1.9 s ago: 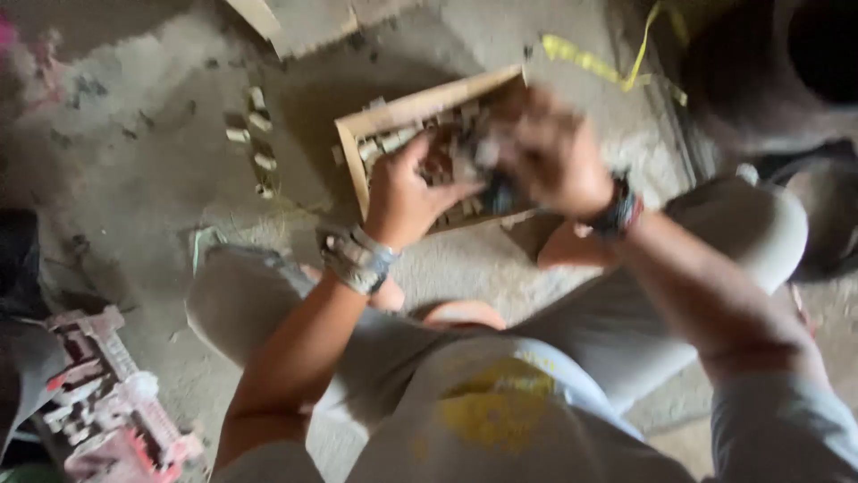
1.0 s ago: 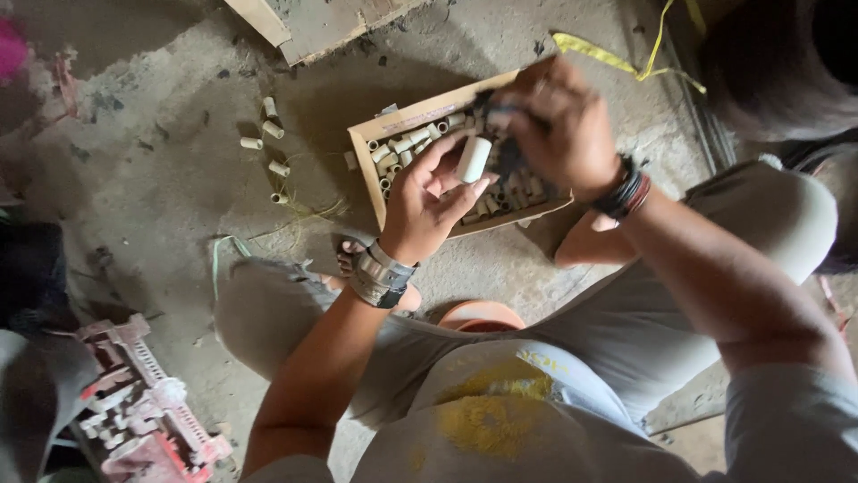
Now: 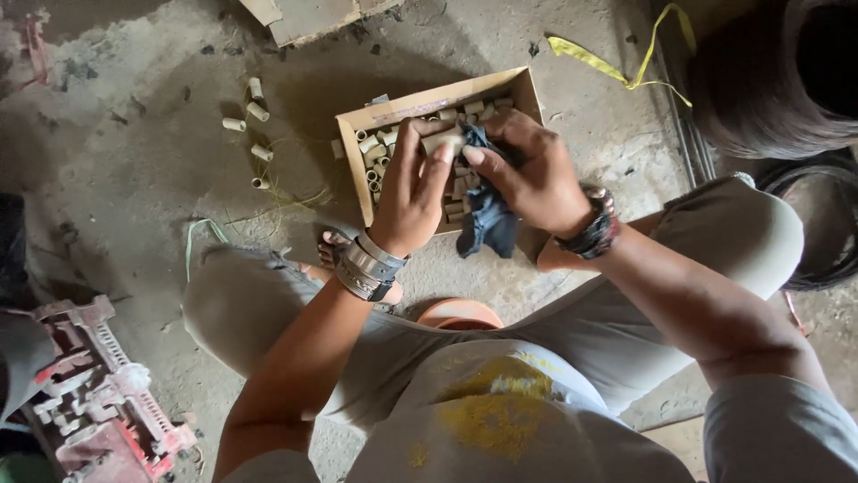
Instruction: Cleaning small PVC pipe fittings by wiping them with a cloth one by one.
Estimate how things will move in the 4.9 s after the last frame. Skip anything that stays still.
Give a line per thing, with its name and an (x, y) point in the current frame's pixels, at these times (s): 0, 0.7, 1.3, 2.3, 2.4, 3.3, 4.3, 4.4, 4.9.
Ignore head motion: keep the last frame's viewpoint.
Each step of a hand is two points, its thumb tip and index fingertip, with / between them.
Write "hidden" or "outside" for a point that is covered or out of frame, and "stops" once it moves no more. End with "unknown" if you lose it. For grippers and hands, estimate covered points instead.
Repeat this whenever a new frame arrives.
white PVC pipe fitting: (442, 142) (432, 140) (469, 174) (452, 154) (446, 151) (444, 161) (434, 167) (437, 167) (416, 127)
dark blue-grey cloth: (485, 199) (541, 158) (501, 138) (521, 196) (533, 169) (490, 185) (458, 176) (472, 184) (489, 153)
left hand: (441, 148)/(448, 129) (444, 154)/(425, 155) (461, 175)/(471, 173) (467, 164)/(443, 138) (458, 158)/(441, 136) (461, 168)/(440, 154) (443, 169)/(427, 168) (446, 170)/(433, 163) (418, 140)/(421, 119)
right hand: (466, 150)/(478, 139) (543, 103)/(536, 88) (492, 93)/(498, 83) (480, 127)/(482, 157) (523, 110)/(515, 119) (462, 154)/(466, 136) (453, 162)/(444, 141) (455, 146)/(449, 132) (489, 111)/(487, 102)

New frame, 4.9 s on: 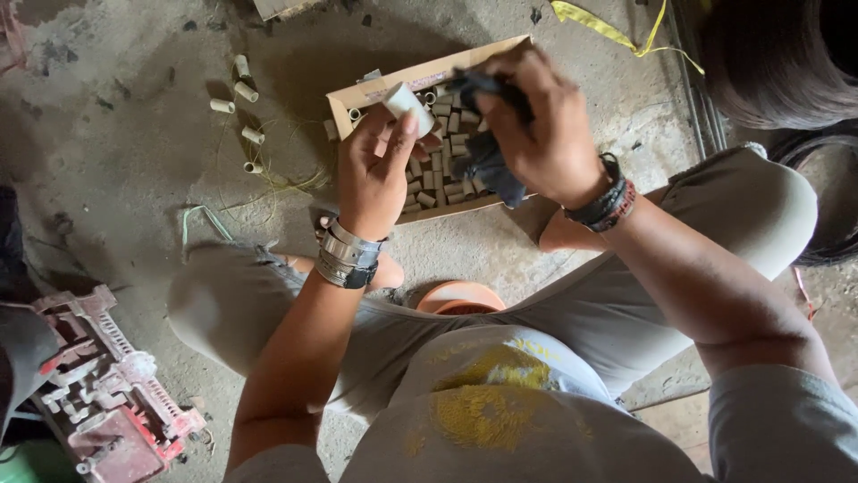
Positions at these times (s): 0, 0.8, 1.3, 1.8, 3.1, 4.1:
white PVC pipe fitting: (409, 110) (438, 132) (436, 129) (432, 139) (429, 135) (436, 157)
dark blue-grey cloth: (488, 137) (483, 110) (456, 161) (497, 106) (445, 175) (451, 162)
left hand: (411, 125)/(414, 101) (417, 140)/(444, 109) (407, 143)/(447, 137) (410, 137)/(449, 124) (400, 133)/(435, 116) (413, 141)/(453, 134)
right hand: (487, 90)/(486, 80) (492, 77)/(483, 61) (458, 159)/(439, 140) (500, 71)/(501, 44) (450, 175)/(427, 160) (461, 155)/(446, 143)

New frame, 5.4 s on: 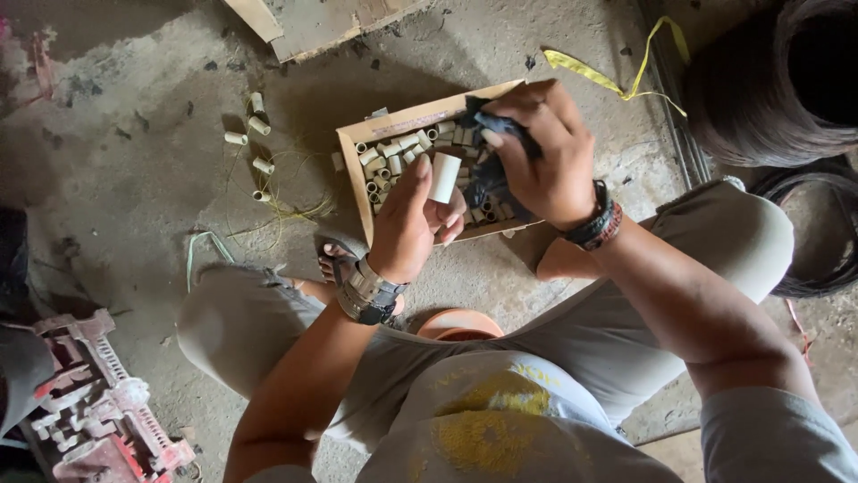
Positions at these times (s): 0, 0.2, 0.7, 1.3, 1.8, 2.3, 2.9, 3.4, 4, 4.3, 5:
white PVC pipe fitting: (444, 177) (440, 168) (456, 192) (441, 186) (437, 172) (455, 185) (430, 169) (447, 173) (438, 176) (429, 172) (440, 170)
dark blue-grey cloth: (492, 154) (460, 203) (467, 172) (451, 189) (479, 172) (471, 162) (491, 225) (521, 228) (479, 191) (490, 216) (530, 196)
left hand: (423, 166)/(454, 187) (419, 163)/(453, 160) (441, 177)/(468, 175) (421, 171)/(453, 186) (417, 165)/(431, 179) (442, 176)/(454, 191) (438, 172)/(434, 159) (456, 185)/(448, 159) (442, 180)/(451, 161) (445, 180)/(437, 164) (444, 178)/(442, 150)
right hand: (488, 130)/(492, 110) (467, 201)/(462, 185) (473, 168)/(468, 154) (466, 188)/(456, 175) (490, 157)/(489, 153) (490, 139)/(481, 131) (454, 171)/(455, 156) (476, 150)/(474, 177) (466, 182)/(471, 156) (454, 183)/(454, 165) (503, 175)/(501, 160)

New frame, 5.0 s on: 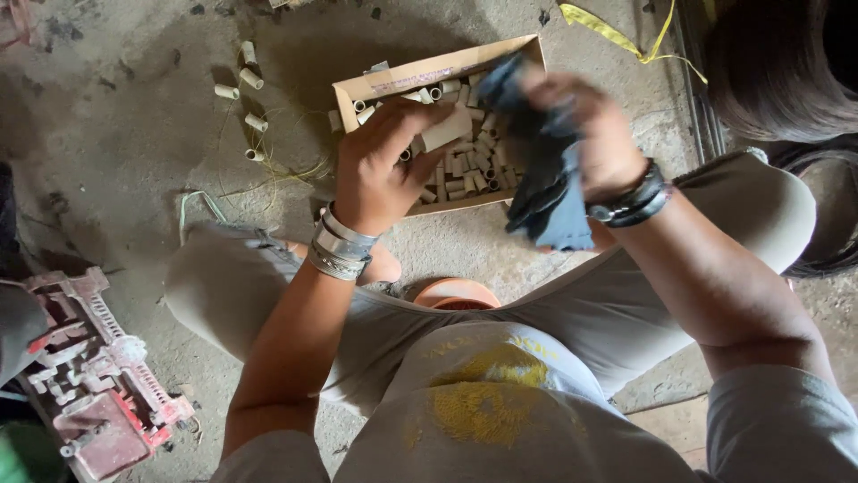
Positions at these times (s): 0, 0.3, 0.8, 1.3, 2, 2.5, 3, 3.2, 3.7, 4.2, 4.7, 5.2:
white PVC pipe fitting: (445, 129) (444, 137) (426, 116) (440, 147) (449, 141) (460, 145) (449, 121) (443, 123) (457, 138) (454, 137) (430, 121) (416, 114)
dark blue-grey cloth: (542, 161) (504, 176) (509, 134) (462, 150) (491, 164) (527, 203) (549, 165) (558, 159) (522, 104) (523, 117) (452, 159) (504, 126)
left hand: (449, 139)/(448, 106) (462, 149)/(450, 118) (423, 127)/(436, 105) (429, 135)/(458, 143) (452, 149)/(454, 139) (471, 156)/(459, 131) (439, 114)/(442, 99) (461, 137)/(433, 101) (475, 155)/(448, 131) (449, 149)/(453, 121) (410, 126)/(439, 104) (398, 116)/(420, 106)
right hand: (514, 137)/(513, 120) (493, 143)/(485, 134) (505, 80)/(500, 68) (468, 130)/(461, 120) (475, 138)/(464, 113) (485, 129)/(483, 144) (535, 108)/(516, 104) (562, 92)/(544, 80) (536, 66)/(524, 38) (537, 71)/(529, 49) (455, 160)/(446, 137) (499, 103)/(491, 81)

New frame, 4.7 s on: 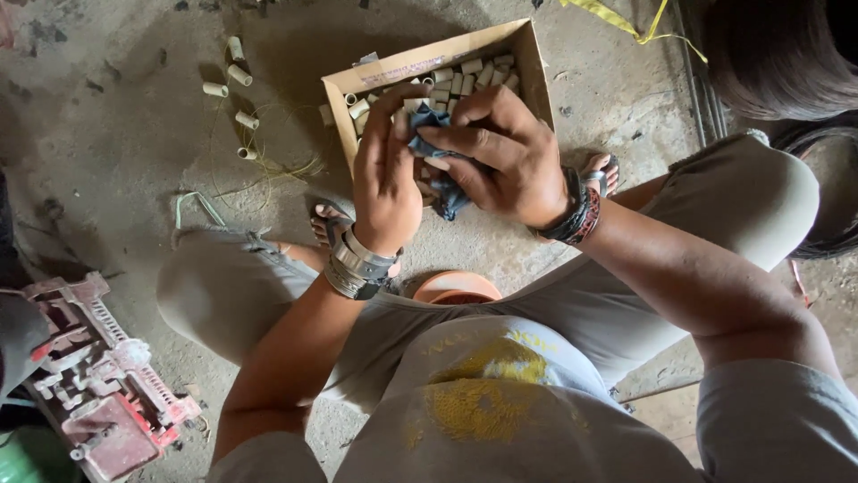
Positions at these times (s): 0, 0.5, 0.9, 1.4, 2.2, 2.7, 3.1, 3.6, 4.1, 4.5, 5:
white PVC pipe fitting: (416, 115) (402, 108) (428, 137) (416, 117) (412, 117) (405, 119) (428, 144) (411, 130) (405, 126) (424, 147) (413, 133)
dark blue-grey cloth: (440, 154) (492, 118) (447, 152) (487, 188) (439, 164) (458, 182) (445, 142) (431, 163) (458, 188) (447, 149) (429, 160)
left hand: (395, 122)/(424, 97) (383, 111)/(406, 99) (414, 136)/(413, 99) (394, 119)/(383, 91) (396, 127)/(421, 95) (387, 123)/(379, 86) (408, 133)/(409, 99) (381, 129)/(392, 102) (392, 136)/(376, 96) (399, 126)/(411, 97) (391, 124)/(392, 90)
right hand: (443, 154)/(433, 131) (485, 94)/(477, 71) (442, 139)/(433, 106) (454, 178)/(436, 170) (440, 161)/(423, 125) (444, 174)/(426, 156) (442, 133)/(439, 102) (426, 169)/(413, 150) (447, 196)/(428, 185) (443, 138)/(435, 107) (429, 174)/(416, 139)

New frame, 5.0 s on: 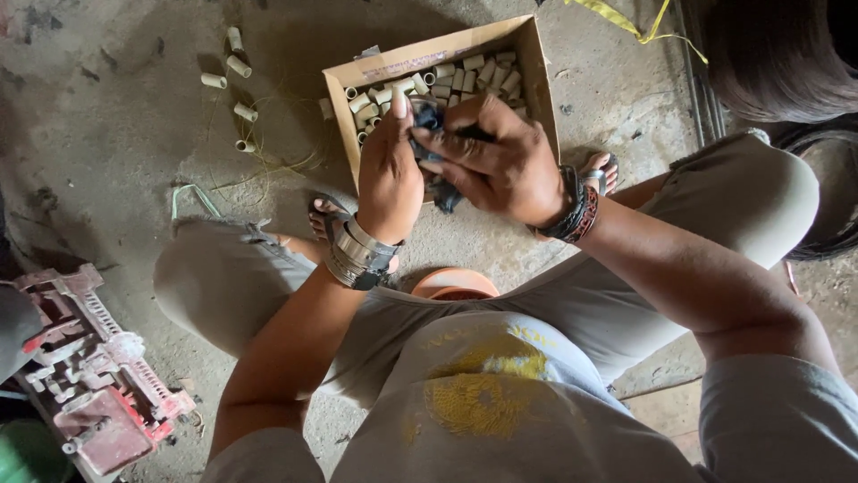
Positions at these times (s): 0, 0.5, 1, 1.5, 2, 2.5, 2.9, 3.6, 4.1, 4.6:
white PVC pipe fitting: (418, 126) (409, 114) (403, 104) (418, 88) (415, 94) (385, 87) (384, 99) (397, 120) (370, 111) (368, 112)
dark blue-grey cloth: (436, 153) (490, 122) (440, 159) (486, 145) stops
left hand: (397, 116)/(398, 83) (392, 101)/(402, 138) (396, 93)/(416, 102) (432, 98)/(428, 88) (426, 99)/(424, 90) (395, 87)/(389, 81) (394, 96)/(392, 95) (407, 115)/(405, 122) (379, 104)/(379, 110) (375, 104)/(377, 109)
right hand: (435, 167)/(423, 131) (468, 104)/(478, 71) (438, 161)/(429, 133) (474, 129)/(465, 114) (457, 130)/(455, 131) (436, 107)/(438, 91) (422, 102)/(422, 104) (416, 112)/(415, 112) (436, 111)/(425, 96) (397, 122)/(401, 122)

